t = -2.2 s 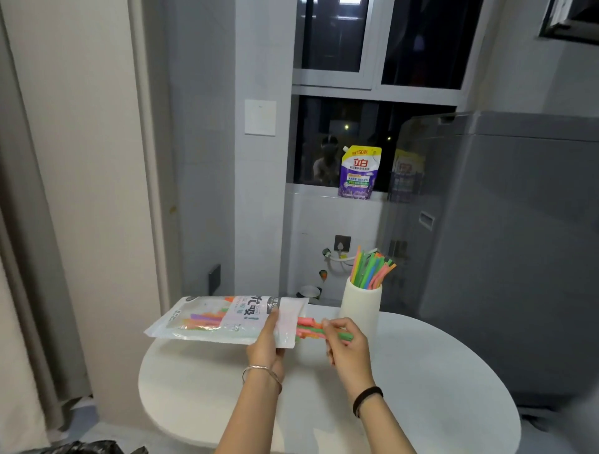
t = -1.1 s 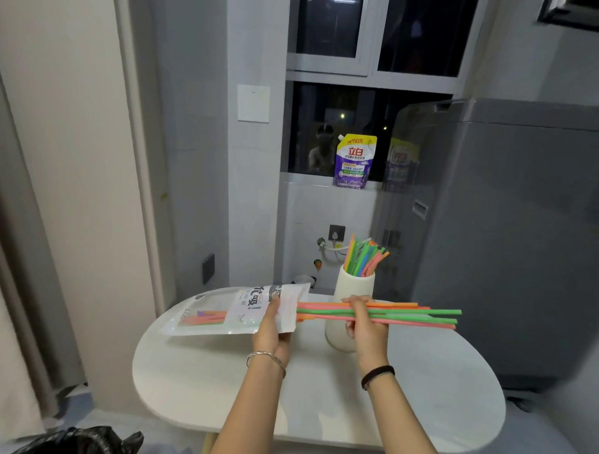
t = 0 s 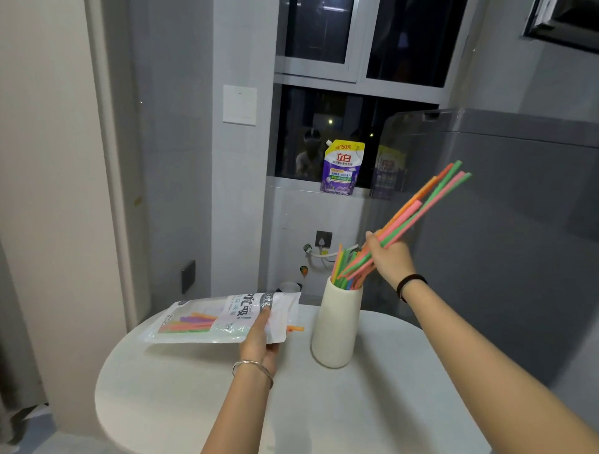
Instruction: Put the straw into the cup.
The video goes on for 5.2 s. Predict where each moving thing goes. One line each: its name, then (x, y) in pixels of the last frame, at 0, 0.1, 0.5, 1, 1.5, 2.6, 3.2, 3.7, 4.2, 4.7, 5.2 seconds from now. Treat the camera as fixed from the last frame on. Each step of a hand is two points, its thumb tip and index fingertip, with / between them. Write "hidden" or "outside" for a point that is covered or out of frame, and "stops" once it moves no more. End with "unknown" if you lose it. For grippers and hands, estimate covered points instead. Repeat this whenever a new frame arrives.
plastic straw wrapper: (225, 319) (224, 320) (218, 321) (220, 319) (219, 317) (261, 264) (171, 328) (203, 325) (207, 336) (223, 325) (226, 323)
green, pink and orange straw bunch: (402, 223) (392, 220) (363, 233) (354, 249) (346, 274) hidden hidden hidden hidden hidden hidden
orange and pink straw bunch: hidden hidden hidden hidden hidden hidden (273, 334) (327, 327) (406, 259) (399, 231) (364, 242)
left hand: (271, 307)/(270, 307) (269, 308)/(270, 310) (263, 305)/(265, 306) (266, 307)/(265, 307) (265, 306)/(265, 307) (299, 313)/(282, 300) (237, 316)/(226, 319) (263, 316)/(255, 316) (263, 314)/(259, 314) (272, 308)/(265, 307) (277, 308)/(269, 310)
right hand: (369, 233)/(366, 251) (360, 233)/(361, 251) (337, 245)/(347, 250) (346, 221)/(377, 181) (332, 268)/(338, 248) (296, 335)/(285, 327) (317, 319)/(315, 338) (337, 307)/(316, 320) (411, 239)/(384, 256) (395, 213)/(377, 239) (343, 244)/(349, 262)

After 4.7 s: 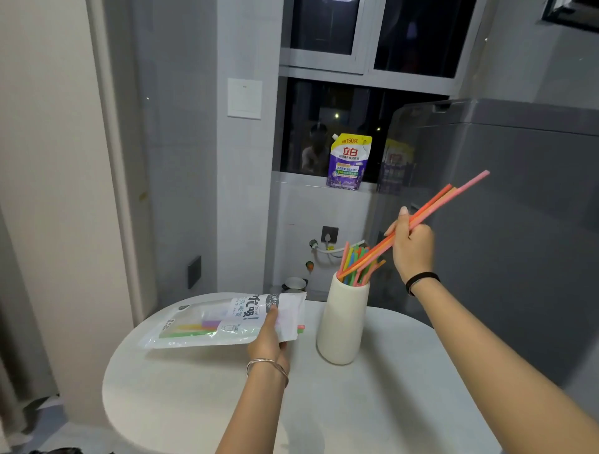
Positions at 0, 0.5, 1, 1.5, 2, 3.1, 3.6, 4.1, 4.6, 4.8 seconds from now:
plastic straw wrapper: (227, 321) (231, 319) (231, 317) (231, 317) (226, 291) (207, 325) (219, 323) (228, 317) (231, 318) (235, 316)
orange and pink straw bunch: (407, 226) (371, 237) (358, 260) (352, 269) hidden hidden hidden hidden hidden hidden
purple and orange straw bunch: hidden hidden hidden hidden (214, 285) (303, 323) (349, 323) (383, 301) (422, 230) (425, 222)
single yellow straw: hidden hidden hidden hidden hidden hidden hidden hidden (345, 286) (324, 311)
left hand: (277, 304)/(270, 304) (282, 305)/(274, 306) (283, 305)/(275, 307) (283, 306)/(275, 307) (288, 298)/(274, 296) (262, 310)/(257, 311) (269, 313)/(263, 312) (275, 305)/(269, 302) (278, 302)/(273, 300) (281, 302)/(280, 301)
right hand: (404, 208)/(385, 235) (349, 239)/(356, 258) (351, 247)/(352, 223) (338, 254)/(348, 221) (326, 308)/(315, 309) (341, 304)/(339, 317) (357, 303)/(345, 312) (363, 285)/(348, 299) (400, 219)/(390, 238) (405, 210)/(395, 230)

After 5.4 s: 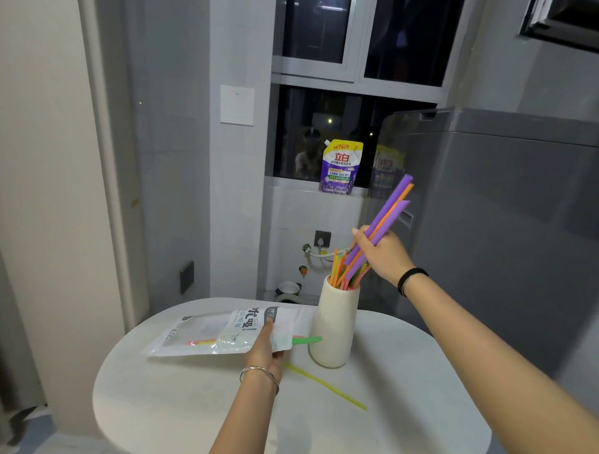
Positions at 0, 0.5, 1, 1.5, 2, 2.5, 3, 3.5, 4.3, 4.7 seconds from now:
plastic straw wrapper: (226, 332) (224, 331) (224, 331) (222, 331) (187, 350) (175, 345) (192, 343) (194, 342) (201, 338) (201, 330)
purple and orange straw bunch: (376, 232) (359, 246) (349, 258) (343, 273) (338, 273) stops
single yellow straw: (324, 385) (324, 385) (324, 385) (324, 385) (298, 372) (304, 327) (378, 227) (355, 240) (346, 272) hidden
left hand: (275, 318)/(270, 318) (272, 317)/(266, 316) (272, 316)/(265, 316) (272, 319)/(267, 316) (246, 335)/(239, 336) (233, 326)/(226, 326) (248, 324)/(240, 323) (247, 323)/(241, 322) (254, 322)/(248, 322) (255, 317)/(248, 315)
right hand: (354, 227)/(354, 248) (336, 241)/(341, 249) (343, 236)/(364, 200) (335, 276)/(338, 242) (304, 384)/(306, 364) (331, 360)/(320, 344) (367, 250)/(367, 237) (346, 254)/(346, 252) (331, 276)/(340, 245) (325, 283)/(323, 272)

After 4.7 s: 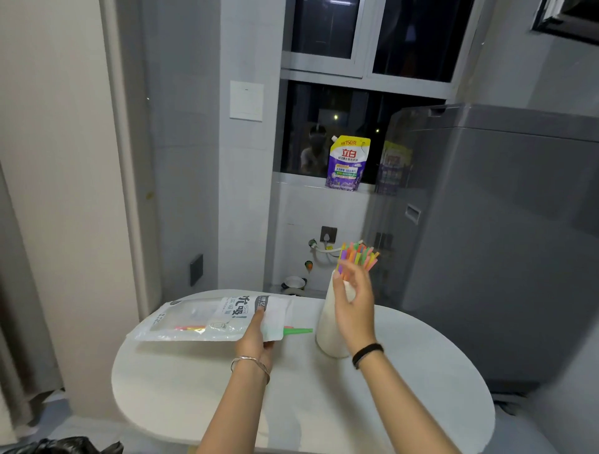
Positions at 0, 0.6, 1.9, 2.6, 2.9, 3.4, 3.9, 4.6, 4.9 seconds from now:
plastic straw wrapper: (213, 318) (272, 262) (196, 317) (201, 309) (246, 274) (253, 281) (241, 284) (236, 286) (236, 286)
green, yellow and pink straw bunch: (253, 330) (285, 310) (336, 327) (405, 303) (385, 290) (405, 247) (390, 222) (369, 244) (358, 260)
left hand: (266, 306)/(258, 305) (300, 307)/(286, 294) (241, 311)/(239, 313) (248, 307)/(248, 313) (281, 296)/(282, 299) (278, 292)/(284, 299) (269, 292)/(271, 296) stops
right hand: (334, 274)/(333, 263) (308, 341)/(295, 337) (344, 306)/(335, 320) (384, 283)/(371, 298) (350, 279)/(342, 298) (356, 253)/(350, 267) (351, 240)/(352, 246) (340, 255)/(339, 242) (353, 217)/(375, 183)

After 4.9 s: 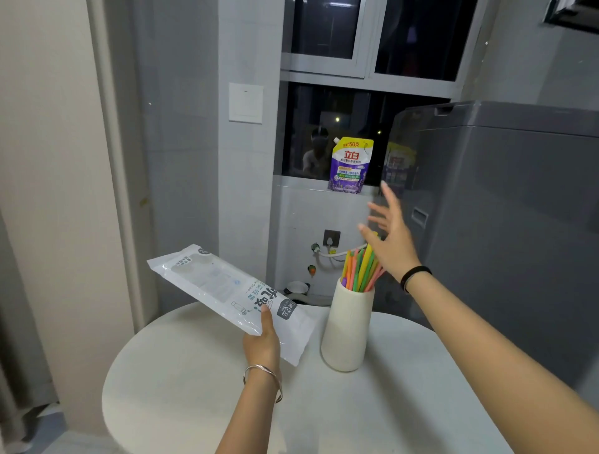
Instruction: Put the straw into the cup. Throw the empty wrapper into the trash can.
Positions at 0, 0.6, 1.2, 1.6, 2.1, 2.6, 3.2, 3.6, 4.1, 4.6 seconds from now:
plastic straw wrapper: (234, 297) (231, 298) (231, 300) (258, 298) (254, 341) (263, 363) (235, 341) (124, 360) outside outside
left hand: (267, 304)/(267, 307) (263, 306)/(261, 310) (260, 300)/(264, 305) (269, 309)/(280, 310) (243, 332)/(236, 303) (246, 359)/(245, 323) (229, 366)/(218, 319) (99, 374)/(104, 359) outside outside
right hand: (358, 222)/(381, 186) (334, 271)/(387, 246) (344, 264)/(371, 237) (307, 334)/(307, 326) (272, 381)/(283, 309) (286, 365)/(294, 320) (270, 329)/(269, 326) (207, 338)/(212, 325) (162, 364)/(162, 358) (163, 375)/(163, 367)

